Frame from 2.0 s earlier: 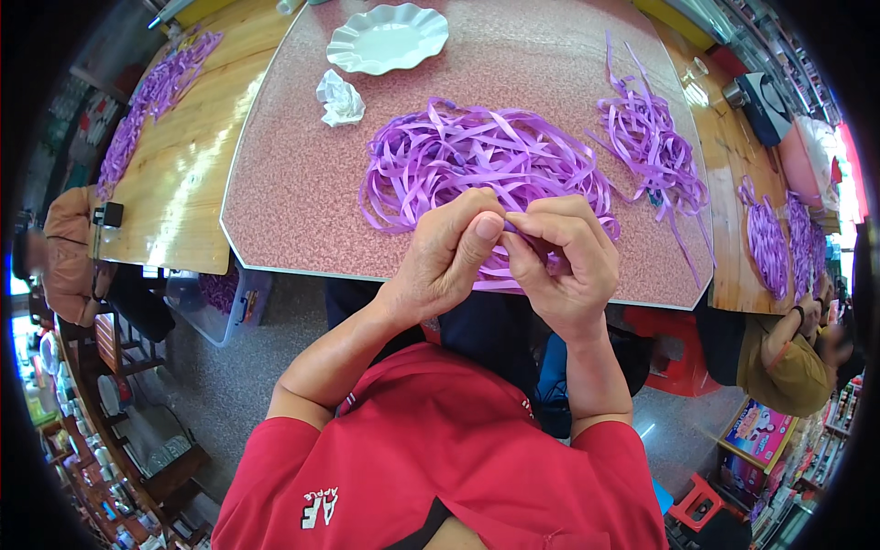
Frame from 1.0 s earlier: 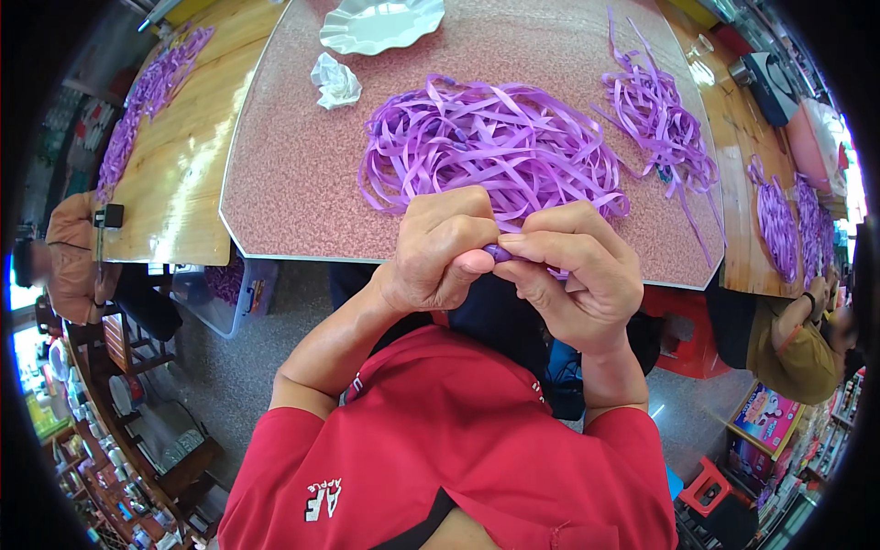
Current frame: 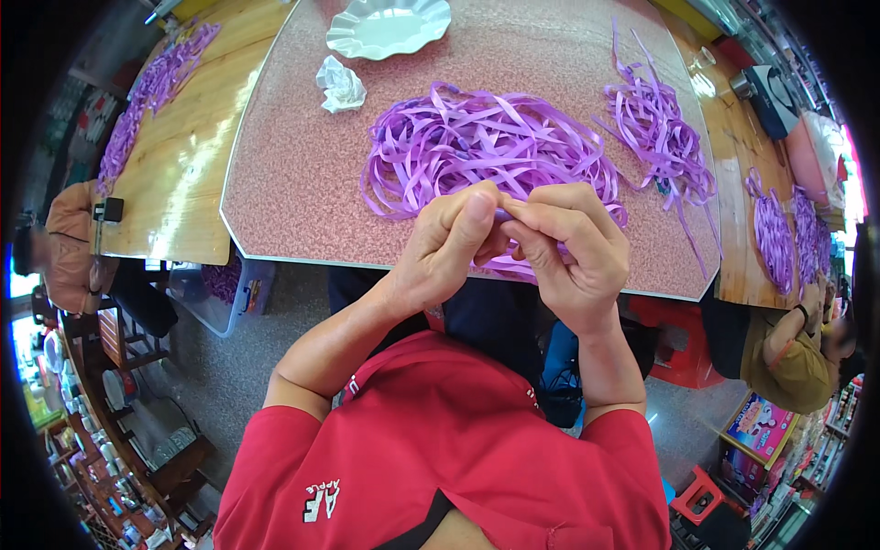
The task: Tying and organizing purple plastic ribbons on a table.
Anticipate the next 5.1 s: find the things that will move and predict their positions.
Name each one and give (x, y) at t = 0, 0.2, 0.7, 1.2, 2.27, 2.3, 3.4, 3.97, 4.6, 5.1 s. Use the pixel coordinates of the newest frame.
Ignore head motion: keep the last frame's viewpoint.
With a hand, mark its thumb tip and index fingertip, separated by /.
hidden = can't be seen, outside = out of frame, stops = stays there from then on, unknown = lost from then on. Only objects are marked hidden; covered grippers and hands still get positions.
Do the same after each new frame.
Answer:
purple ribbon: (503, 220) (515, 220) (502, 180) hidden hidden hidden hidden hidden hidden hidden
purple ribbon: hidden hidden hidden (629, 157) (556, 167) (557, 170) (534, 126) (510, 168) stops
left hand: (486, 202)/(511, 224) (494, 207)/(507, 226) (478, 181)/(479, 170) (462, 163)/(459, 128) (553, 165)/(548, 176) (551, 168)/(545, 176) (491, 82)/(499, 122) (505, 165)/(503, 183) (479, 190)/(476, 186) (506, 189)/(511, 181)
right hand: (508, 227)/(518, 209) (517, 231)/(525, 209) (563, 201)/(572, 176) (642, 165)/(643, 158) (583, 175)/(574, 151) (574, 174)/(567, 155) (559, 143)/(561, 135) (524, 185)/(525, 169) (532, 183)/(529, 170) (526, 167)/(516, 176)

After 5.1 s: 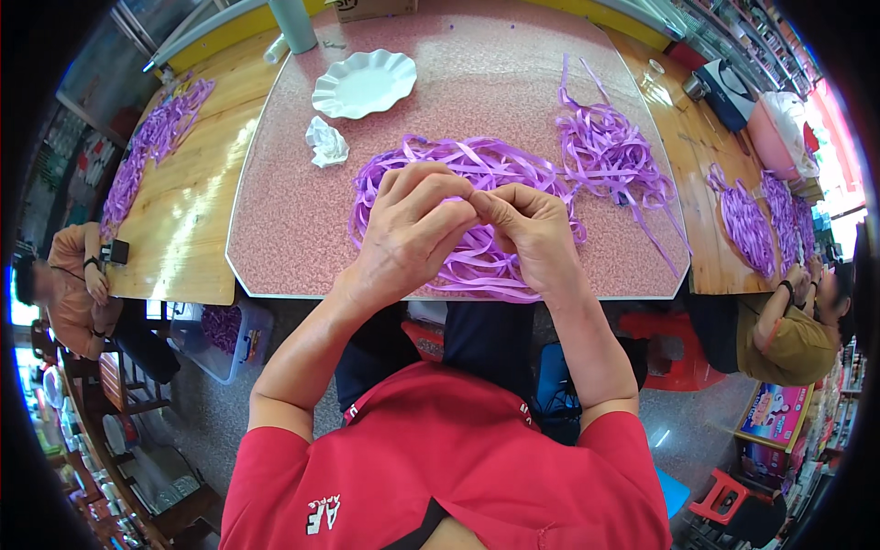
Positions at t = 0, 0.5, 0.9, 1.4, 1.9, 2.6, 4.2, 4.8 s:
purple ribbon: (470, 201) (471, 205) (472, 205) (470, 198) (475, 199) (470, 199) (477, 224) (467, 255)
left hand: (464, 219)/(465, 210) (453, 182)/(466, 191) (459, 203)/(466, 197) (462, 198)/(466, 192) (469, 201)/(463, 187) (463, 207)/(455, 196) (472, 238)/(472, 221) (419, 269)/(423, 266)
right hand: (478, 198)/(471, 208) (479, 210)/(485, 201) (484, 215)/(485, 203) (480, 206)/(484, 197) (488, 199)/(483, 202) (485, 207)/(478, 199) (489, 232)/(489, 225) (502, 257)/(508, 251)

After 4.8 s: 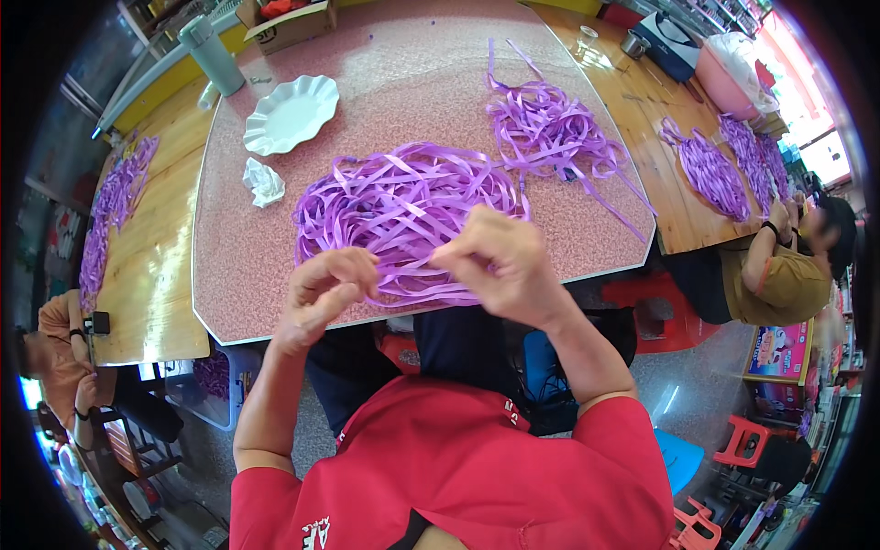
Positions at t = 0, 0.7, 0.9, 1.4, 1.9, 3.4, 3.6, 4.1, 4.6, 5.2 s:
purple ribbon: (406, 271) (615, 180) (583, 175) (531, 227) (511, 241) (510, 243) (504, 242) (508, 242) (508, 242) (513, 247)
left hand: (363, 293)/(367, 289) (507, 130)/(514, 113) (423, 144)/(429, 132) (293, 222)/(302, 216) (341, 248)/(349, 258) (332, 246)/(348, 268) (327, 241)/(371, 274) (347, 257)/(366, 267) (328, 265)/(334, 262) (374, 268)/(360, 262)
right hand: (440, 266)/(446, 259) (746, 239)/(726, 237) (726, 207)/(713, 198) (605, 166)/(616, 150) (363, 258)/(354, 241) (374, 263)/(370, 255) (378, 261)/(369, 252) (383, 264)/(372, 253) (377, 255)/(374, 246) (379, 245)/(378, 251)

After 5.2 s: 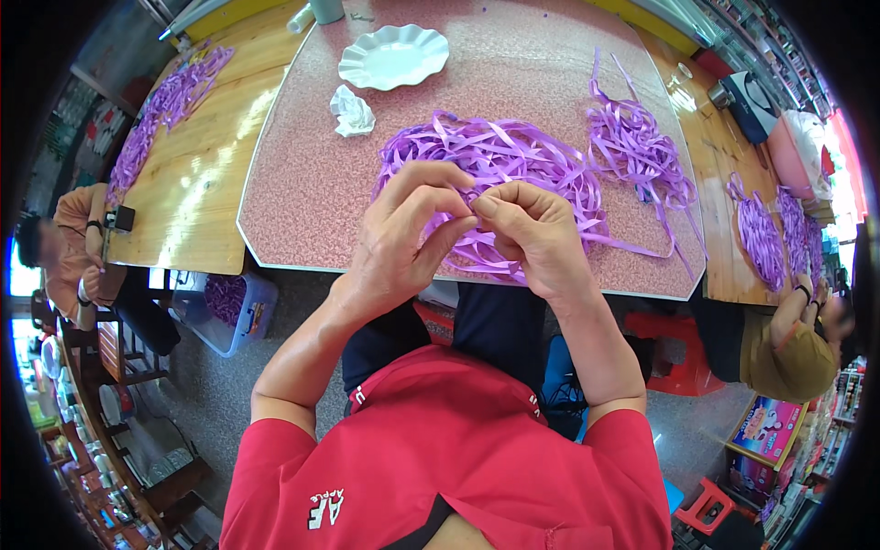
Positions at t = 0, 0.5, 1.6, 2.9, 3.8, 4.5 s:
left hand: (472, 224)/(463, 213) (445, 190)/(467, 201) (467, 203)/(458, 185) (467, 209)/(460, 201) (466, 199)/(466, 207) (468, 216)/(464, 197)
right hand: (483, 203)/(477, 209) (478, 223)/(476, 216) (491, 198)/(481, 199) (486, 215)/(483, 198) (490, 221)/(489, 202) (496, 213)/(492, 208)

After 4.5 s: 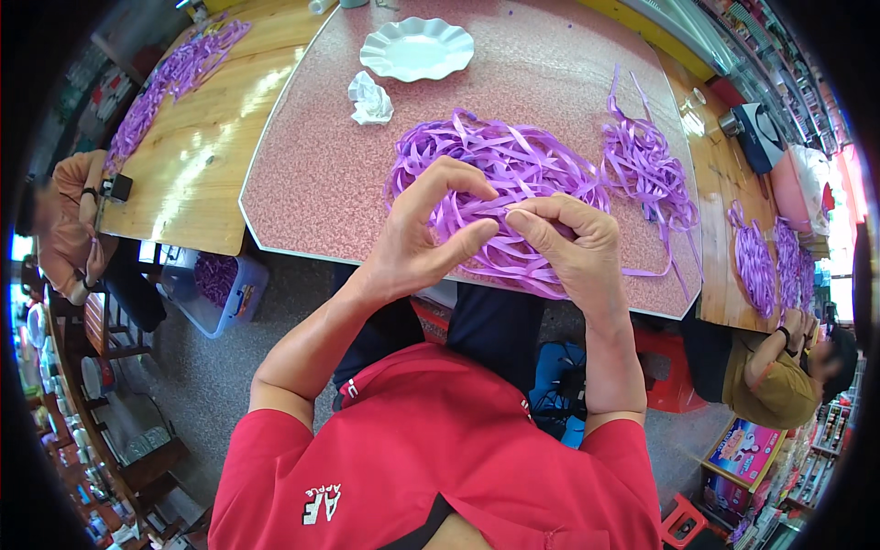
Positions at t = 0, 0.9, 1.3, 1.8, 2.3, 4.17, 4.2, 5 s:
purple ribbon: (630, 272) (626, 271) (631, 274) (557, 263) (553, 296) (506, 179) (506, 179) (531, 235)
left hand: (489, 219)/(487, 199) (454, 240)/(453, 231) (419, 235)/(411, 243) (425, 196)/(403, 174) (531, 299)/(563, 277) (588, 260)/(617, 245) (576, 233)/(611, 227) (382, 135)/(416, 129)
right hand: (517, 219)/(512, 213) (491, 243)/(496, 239) (534, 247)/(534, 236) (579, 280)/(583, 265) (557, 309)/(557, 289) (635, 296)/(629, 271) (634, 297)/(629, 273) (724, 287)/(732, 262)

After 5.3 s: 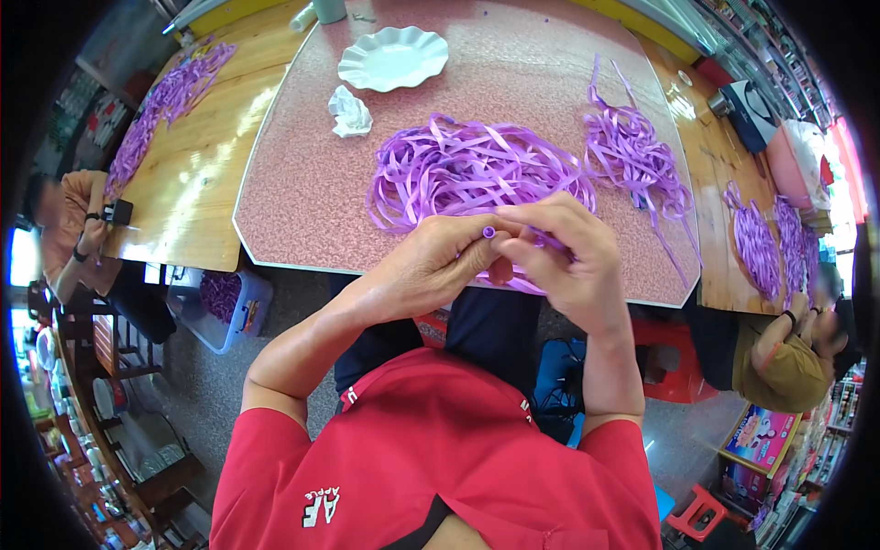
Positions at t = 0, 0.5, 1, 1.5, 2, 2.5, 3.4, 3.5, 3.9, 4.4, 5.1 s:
purple ribbon: (490, 234) (514, 212) (521, 217) (518, 223) (514, 227) (518, 229) (518, 235) (519, 230) (522, 222) (499, 237) (500, 250)
left hand: (503, 235)/(522, 233) (507, 225)/(511, 212) (503, 220)/(504, 209) (504, 232)/(506, 218) (507, 239)/(506, 227) (508, 240)/(503, 231) (506, 243)/(509, 233) (505, 236)/(510, 227) (512, 243)/(508, 217) (497, 229)/(492, 237) (492, 245)/(490, 242)
right hand: (526, 238)/(521, 211) (522, 219)/(522, 202) (540, 224)/(539, 193) (535, 228)/(525, 212) (529, 236)/(522, 218) (527, 240)/(524, 225) (531, 242)/(525, 229) (532, 235)/(524, 222) (532, 228)/(531, 218) (511, 247)/(514, 228) (504, 261)/(516, 247)

